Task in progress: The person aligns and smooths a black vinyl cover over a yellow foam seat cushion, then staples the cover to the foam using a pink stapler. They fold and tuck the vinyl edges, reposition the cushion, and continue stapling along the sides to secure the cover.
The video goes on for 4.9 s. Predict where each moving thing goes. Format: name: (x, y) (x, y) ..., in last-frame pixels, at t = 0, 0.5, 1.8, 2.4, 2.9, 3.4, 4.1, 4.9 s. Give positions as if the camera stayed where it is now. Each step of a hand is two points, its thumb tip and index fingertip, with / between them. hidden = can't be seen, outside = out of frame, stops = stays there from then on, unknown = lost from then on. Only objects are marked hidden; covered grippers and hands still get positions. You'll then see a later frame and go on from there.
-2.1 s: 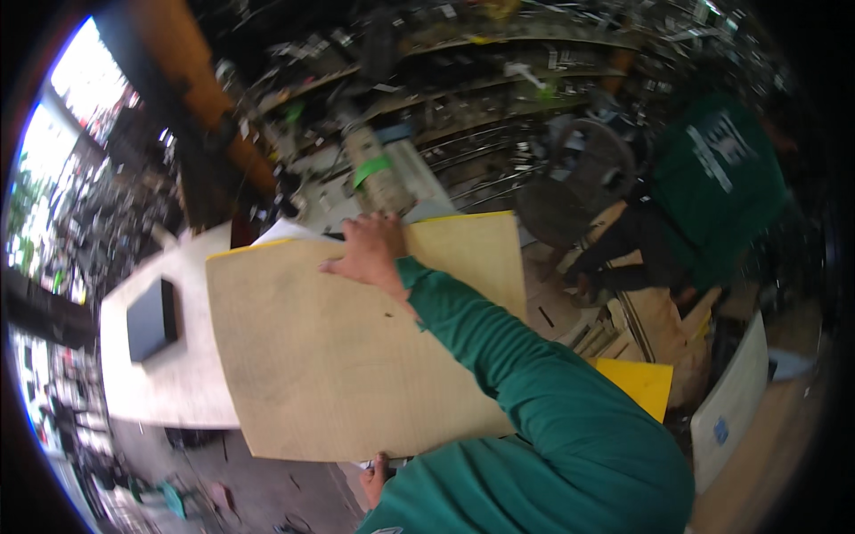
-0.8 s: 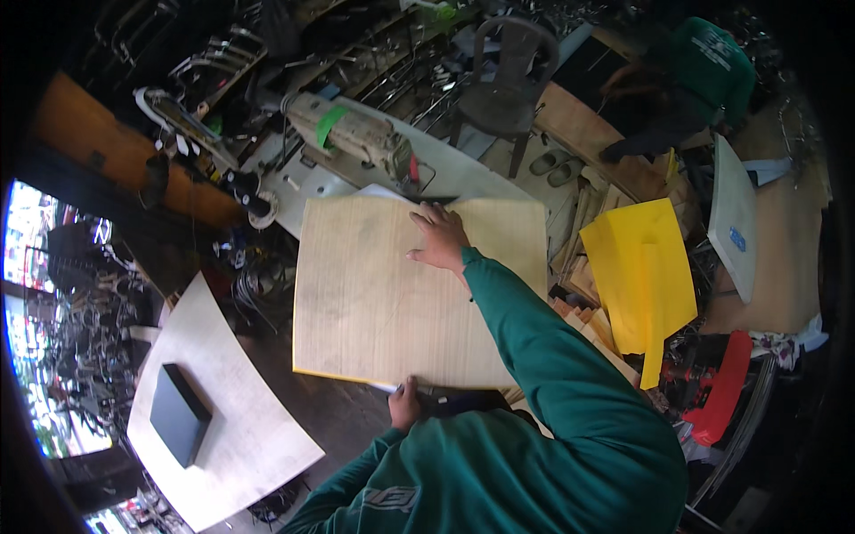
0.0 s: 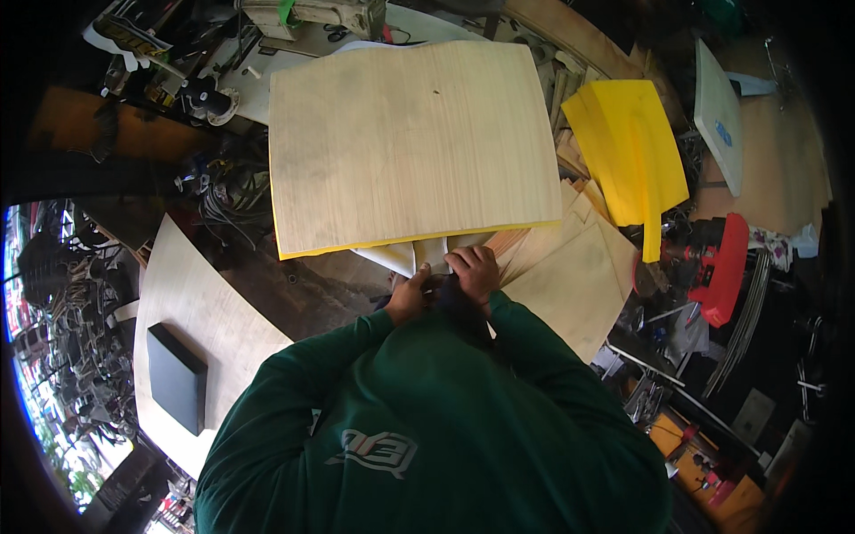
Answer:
yellow foam seat cushion with plywood base: (414, 144) (414, 144) (407, 65) (414, 4) (406, 101) (421, 115) stops
black and gray vinyl cover: (412, 256) (424, 259) (410, 62) (413, 13) (409, 102) (448, 195) (439, 198) (436, 201)
left hand: (426, 267)/(439, 281) (408, 280)/(407, 256) outside/(347, 3) outside (385, 60)/(354, 63) (428, 201)/(415, 198) (431, 208)/(423, 194) (423, 211)/(415, 202)
right hand: (453, 266)/(447, 256) (454, 277)/(449, 264) (456, 2)/(470, 7) outside (466, 49)/(472, 49) (467, 183)/(467, 177) (446, 202)/(451, 191) (438, 203)/(439, 197)

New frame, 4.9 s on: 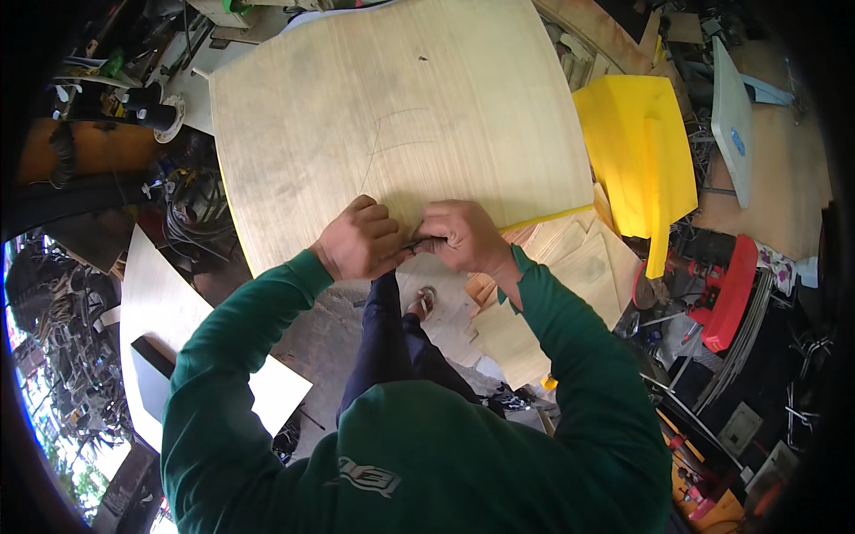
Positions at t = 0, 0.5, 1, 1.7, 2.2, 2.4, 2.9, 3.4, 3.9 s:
yellow foam seat cushion with plywood base: (398, 123) (400, 108) (395, 119) (388, 142) (408, 119) (412, 117) (407, 114) (401, 114) (402, 119)
black and gray vinyl cover: (419, 243) (408, 219) (367, 267) (296, 58) (400, 238) (402, 239) (405, 240) (396, 242) (414, 244)
pink stapler: (361, 14) (361, 14) (361, 14) outside (757, 312) (693, 352) (459, 258) (426, 239) (431, 242)
left hand: (404, 255)/(394, 244) (417, 237)/(415, 171) (422, 244)/(426, 177) (423, 259)/(426, 201) (417, 234)/(427, 169) (417, 232)/(426, 166) (421, 227)/(430, 165) (423, 214)/(435, 167) (425, 211)/(435, 163)
right hand: (422, 247)/(424, 238) (414, 224)/(415, 215) (410, 149)/(409, 149) outside (772, 296)/(774, 246) (724, 334)/(711, 304) (448, 277)/(453, 262) (420, 259)/(440, 253) (422, 259)/(445, 257)

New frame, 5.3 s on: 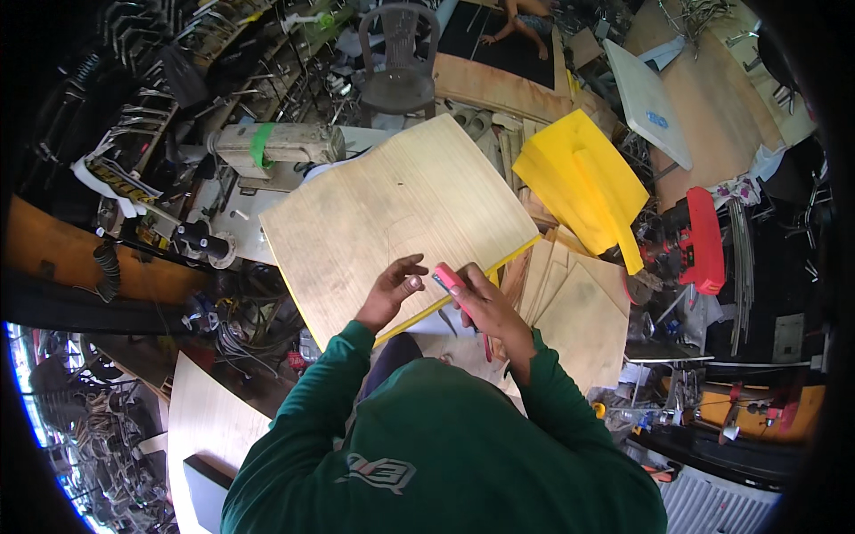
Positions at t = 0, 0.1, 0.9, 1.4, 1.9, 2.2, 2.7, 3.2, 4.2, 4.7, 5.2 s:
black and gray vinyl cover: (434, 323) (434, 323) (434, 323) (434, 323) (445, 324) (435, 333) (432, 334) (432, 335) (436, 303) (435, 298) (431, 296)
pink stapler: (450, 280) (432, 265) (494, 274) (452, 228) stops
left hand: (426, 286)/(424, 263) (420, 273)/(425, 256) (448, 281)/(442, 261) (422, 337)/(427, 335) (435, 332)/(445, 323) (437, 351)/(436, 351) (437, 355)/(434, 358) (435, 354)/(433, 356) (426, 316)/(423, 311) (435, 310)/(427, 302) (431, 307)/(426, 291)
right hand: (453, 285)/(453, 285) (440, 276)/(444, 270) (491, 293)/(493, 282) (454, 237)/(442, 221) (480, 357)/(481, 351) (461, 355)/(451, 342) (462, 340)/(448, 331) (457, 334)/(446, 328) (441, 310)/(440, 301) (438, 304)/(436, 296) (432, 296)/(432, 291)

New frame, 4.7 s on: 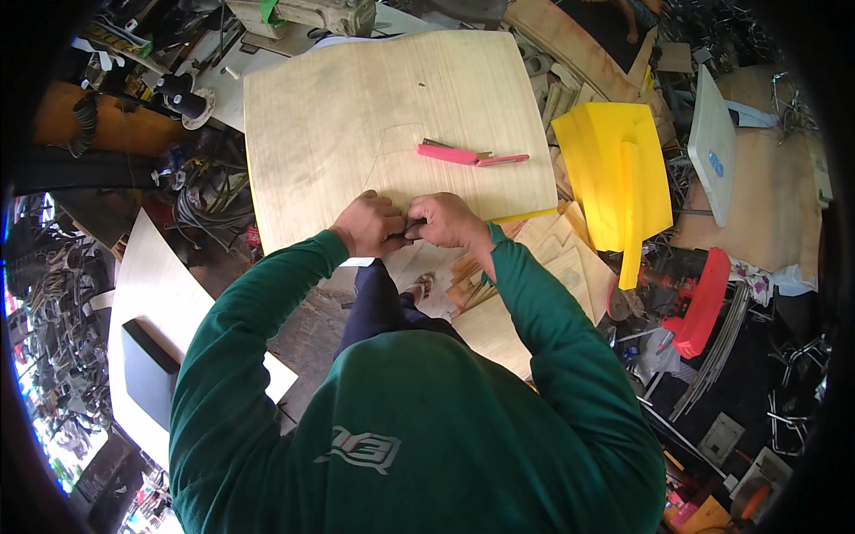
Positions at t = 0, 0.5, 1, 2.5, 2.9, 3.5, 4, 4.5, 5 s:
black and gray vinyl cover: (409, 231) (406, 226) hidden (384, 240) (384, 240) (429, 237) (407, 229) (388, 236) (373, 49)
pink stapler: (464, 155) (464, 155) (458, 189) (418, 243) (475, 248) (449, 102) (449, 102) (446, 103) (433, 26)
right hand: (412, 236)/(413, 226) (408, 225)/(411, 219) (455, 203)/(467, 192) (443, 273)/(445, 271) (455, 262)/(460, 247) (431, 260)/(454, 240) (485, 253)/(493, 245) (440, 135)/(451, 93) (436, 40)/(439, 25)

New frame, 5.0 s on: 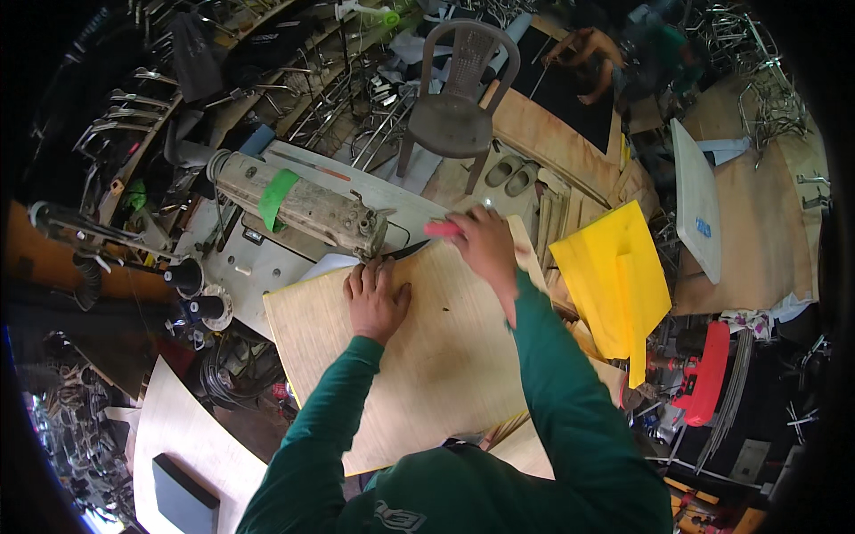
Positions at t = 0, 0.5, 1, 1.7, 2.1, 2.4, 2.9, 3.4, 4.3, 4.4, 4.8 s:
yellow foam seat cushion with plywood base: (414, 347) (431, 352) (418, 407) (372, 440) (409, 411) (409, 387) (418, 400) (427, 383) (429, 405) (436, 391) (450, 372)
black and gray vinyl cover: (387, 256) (387, 265) (411, 328) (405, 491) (422, 434) (417, 392) (420, 403) (428, 378) (397, 437) (400, 435) (438, 387)
pink stapler: (445, 230) (413, 204) stops
left hand: (404, 287)/(386, 259) (403, 296)/(388, 269) (308, 442)/(294, 435) (268, 497)/(265, 468) (302, 472)/(320, 451) (320, 456)/(324, 441) (304, 424)/(316, 424) (312, 426)/(328, 422) (314, 386)/(325, 378) (311, 384)/(324, 377) (360, 373)/(346, 332)
right hand: (449, 243)/(450, 223) (391, 253)/(404, 247) (417, 333)/(416, 306) outside (504, 432)/(513, 425) (505, 425)/(491, 413) (480, 488)/(466, 476) (489, 475)/(477, 462) (475, 462)/(486, 442) (494, 454)/(503, 437) (552, 411)/(549, 407)

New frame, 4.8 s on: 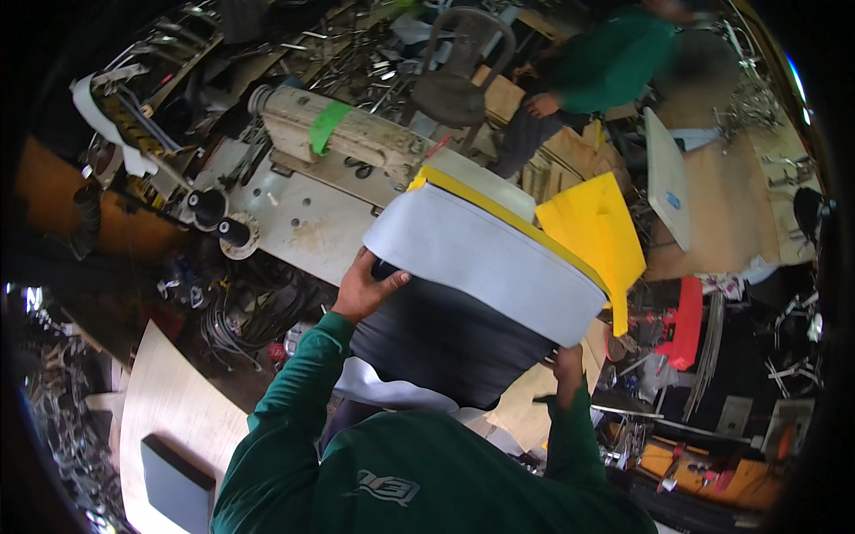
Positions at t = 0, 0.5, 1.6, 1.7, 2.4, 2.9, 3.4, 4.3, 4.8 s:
yellow foam seat cushion with plywood base: (474, 287) (466, 282) (453, 258) (455, 259) (470, 271) (469, 263) (464, 260) (463, 263) (461, 255)
black and gray vinyl cover: (461, 307) (446, 308) (437, 301) (439, 302) (458, 309) (456, 297) (437, 299) (433, 294) (437, 283)
left hand: (404, 277)/(387, 243) (383, 204)/(394, 186) (411, 181)/(433, 177) (410, 183)/(428, 180) (410, 202)/(418, 191) (419, 184)/(436, 181) (432, 165)/(449, 179) (432, 166)/(452, 176) (430, 255)/(427, 227)
right hand: (560, 331)/(554, 333) (460, 217)/(477, 198) (462, 169)/(468, 169) (463, 169)/(466, 169) (465, 203)/(462, 207) (464, 192)/(468, 183) (422, 211)/(437, 202) (434, 190)/(436, 183) (440, 170)/(448, 178)

